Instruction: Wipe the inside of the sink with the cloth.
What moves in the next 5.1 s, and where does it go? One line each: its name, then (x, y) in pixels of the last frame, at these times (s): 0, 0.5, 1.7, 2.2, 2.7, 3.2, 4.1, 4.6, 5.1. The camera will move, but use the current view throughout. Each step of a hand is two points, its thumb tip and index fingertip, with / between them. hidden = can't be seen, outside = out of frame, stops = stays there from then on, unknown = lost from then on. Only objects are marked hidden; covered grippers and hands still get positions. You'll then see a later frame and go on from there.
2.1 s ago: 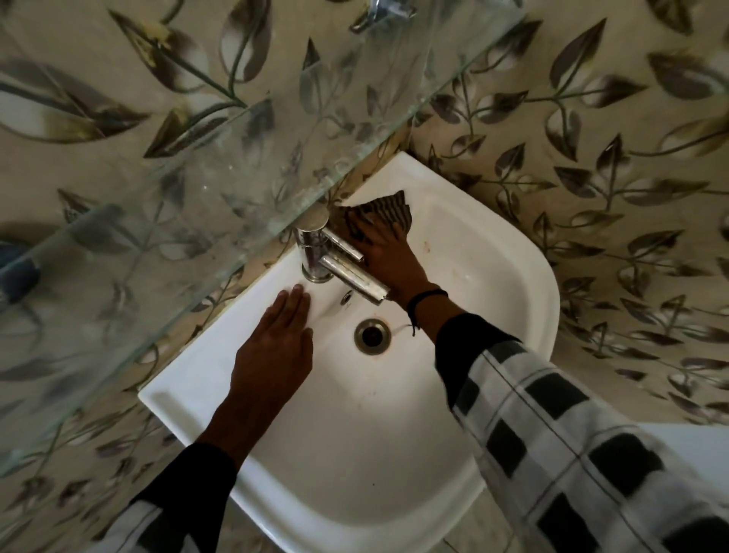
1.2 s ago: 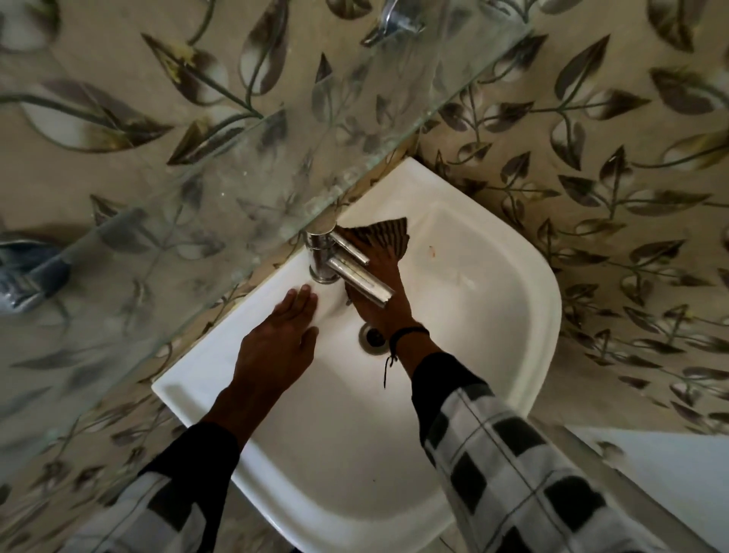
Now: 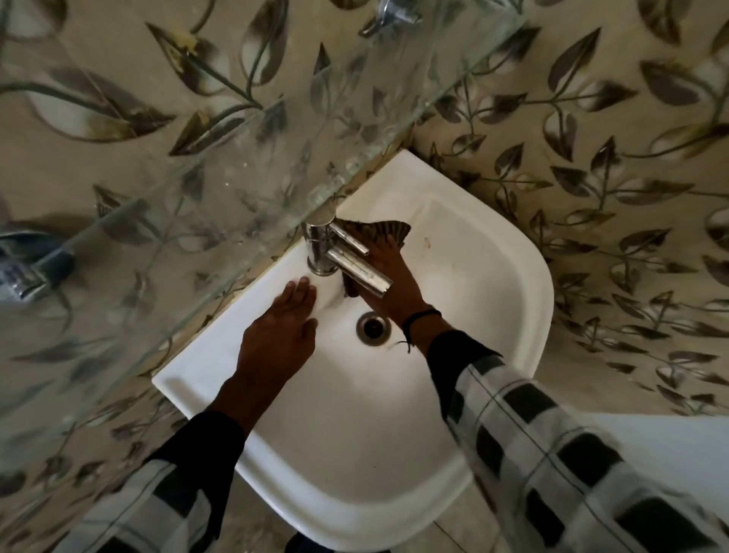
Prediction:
dark striped cloth: (377, 235) (379, 223) (408, 196) (412, 168) (439, 187) (480, 220) (494, 336) (476, 368) (466, 372)
right hand: (349, 273)/(347, 239) (352, 265)/(349, 228) (408, 211)/(403, 178) (396, 189)/(402, 160) (429, 211)/(429, 184) (480, 235)/(479, 210) (483, 398)/(472, 346) (465, 419)/(461, 371) (443, 414)/(442, 365)

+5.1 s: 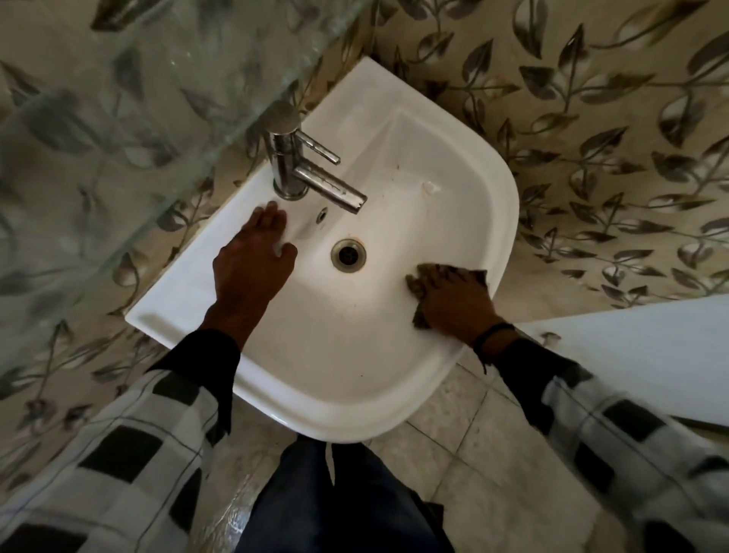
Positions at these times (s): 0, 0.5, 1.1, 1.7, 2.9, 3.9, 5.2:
dark striped cloth: (440, 286) (406, 336) (363, 352) (317, 361) (320, 330) (328, 305) (308, 361)
right hand: (420, 325)/(417, 283) (379, 351)/(382, 322) (336, 360)/(345, 326) (307, 369)/(304, 338) (313, 342)/(304, 316) (306, 322)/(310, 292) (300, 371)/(281, 353)

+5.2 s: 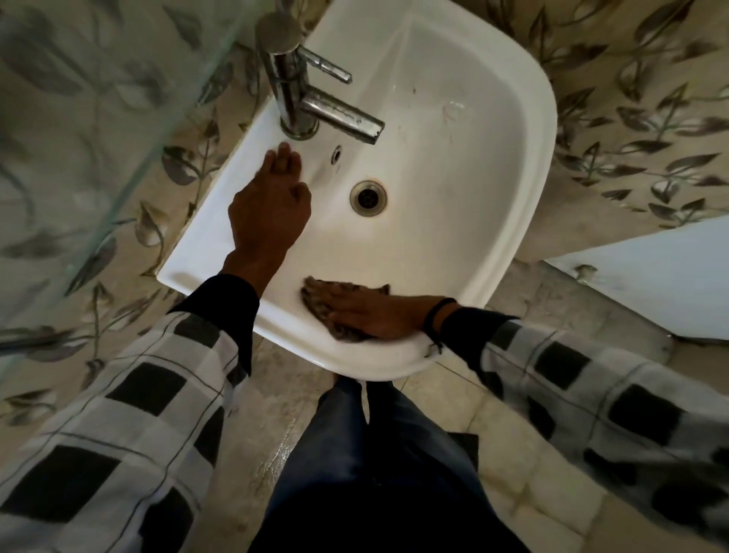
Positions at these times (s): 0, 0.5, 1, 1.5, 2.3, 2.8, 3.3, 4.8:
dark striped cloth: (338, 307) (351, 275) (367, 235) (380, 220) (394, 179) (412, 217) (337, 251) (398, 231)
right hand: (331, 317)/(310, 301) (345, 290)/(329, 261) (355, 250)/(352, 221) (370, 234)/(371, 206) (369, 189)/(387, 160) (386, 236)/(394, 207) (324, 273)/(317, 245) (379, 258)/(377, 234)

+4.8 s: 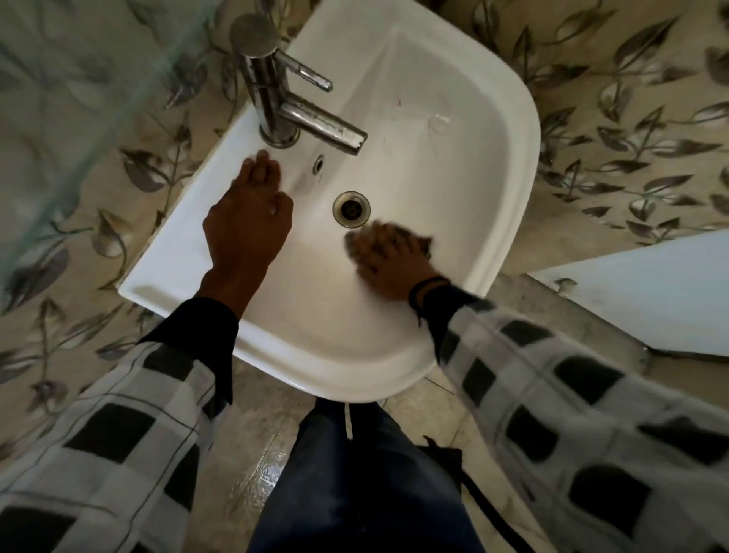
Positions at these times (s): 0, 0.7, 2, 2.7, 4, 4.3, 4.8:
dark striped cloth: (382, 245) (355, 266) (307, 310) (363, 299) (379, 275) (380, 282) (392, 260)
right hand: (361, 272)/(360, 247) (338, 283)/(331, 254) (287, 329)/(280, 300) (344, 320)/(328, 290) (364, 300)/(353, 269) (380, 317)/(388, 290) (395, 229)/(382, 232)

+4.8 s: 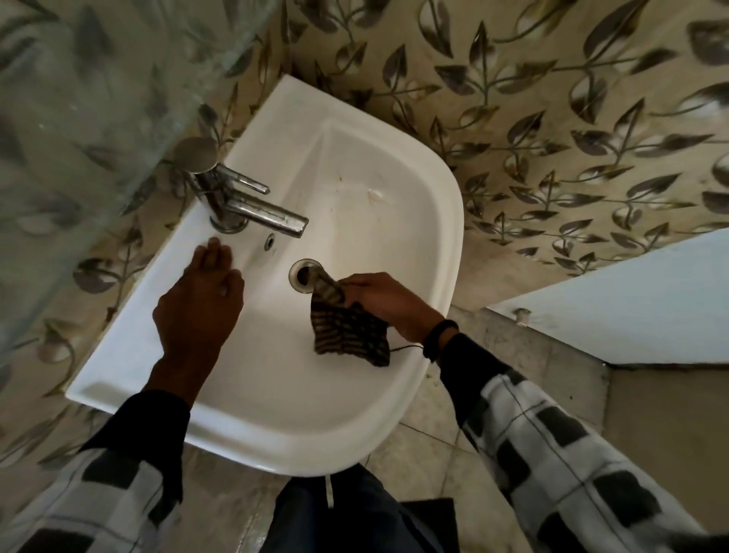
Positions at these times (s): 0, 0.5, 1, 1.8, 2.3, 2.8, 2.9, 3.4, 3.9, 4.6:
dark striped cloth: (345, 325) (344, 295) (330, 319) (352, 289) (347, 279) (371, 229) (372, 227) (353, 250) (355, 231) (338, 217)
right hand: (344, 296)/(333, 300) (360, 322)/(360, 280) (328, 342)/(328, 324) (345, 324)/(343, 299) (340, 305)/(338, 281) (360, 251)/(363, 231) (359, 249)/(363, 227) (346, 270)/(344, 246) (349, 251)/(343, 228) (337, 237)/(329, 218)

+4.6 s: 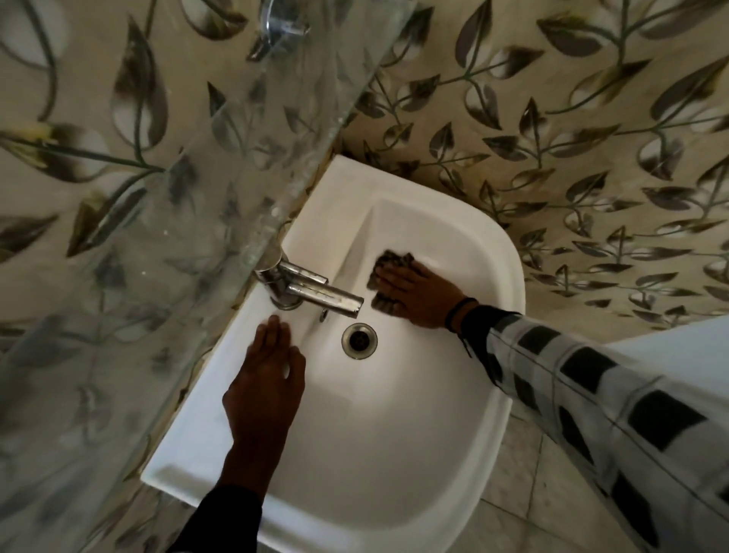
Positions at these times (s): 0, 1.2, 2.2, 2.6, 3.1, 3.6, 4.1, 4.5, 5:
dark striped cloth: (390, 280) (376, 275) (338, 424) (313, 441) (313, 475) (387, 441) (343, 448) (278, 418) (311, 351)
left hand: (290, 350)/(282, 325) (291, 350)/(284, 322) (292, 349)/(283, 324) (290, 350)/(283, 322) (286, 353)/(282, 324) (282, 352)/(281, 321) (253, 379)/(263, 344) (251, 376)/(264, 343) (261, 364)/(274, 336)
right hand: (389, 301)/(381, 280) (364, 305)/(363, 283) (331, 462)/(314, 432) (305, 462)/(295, 435) (315, 505)/(292, 475) (382, 477)/(389, 464) (332, 469)/(320, 435) (288, 412)/(289, 406) (306, 345)/(316, 330)

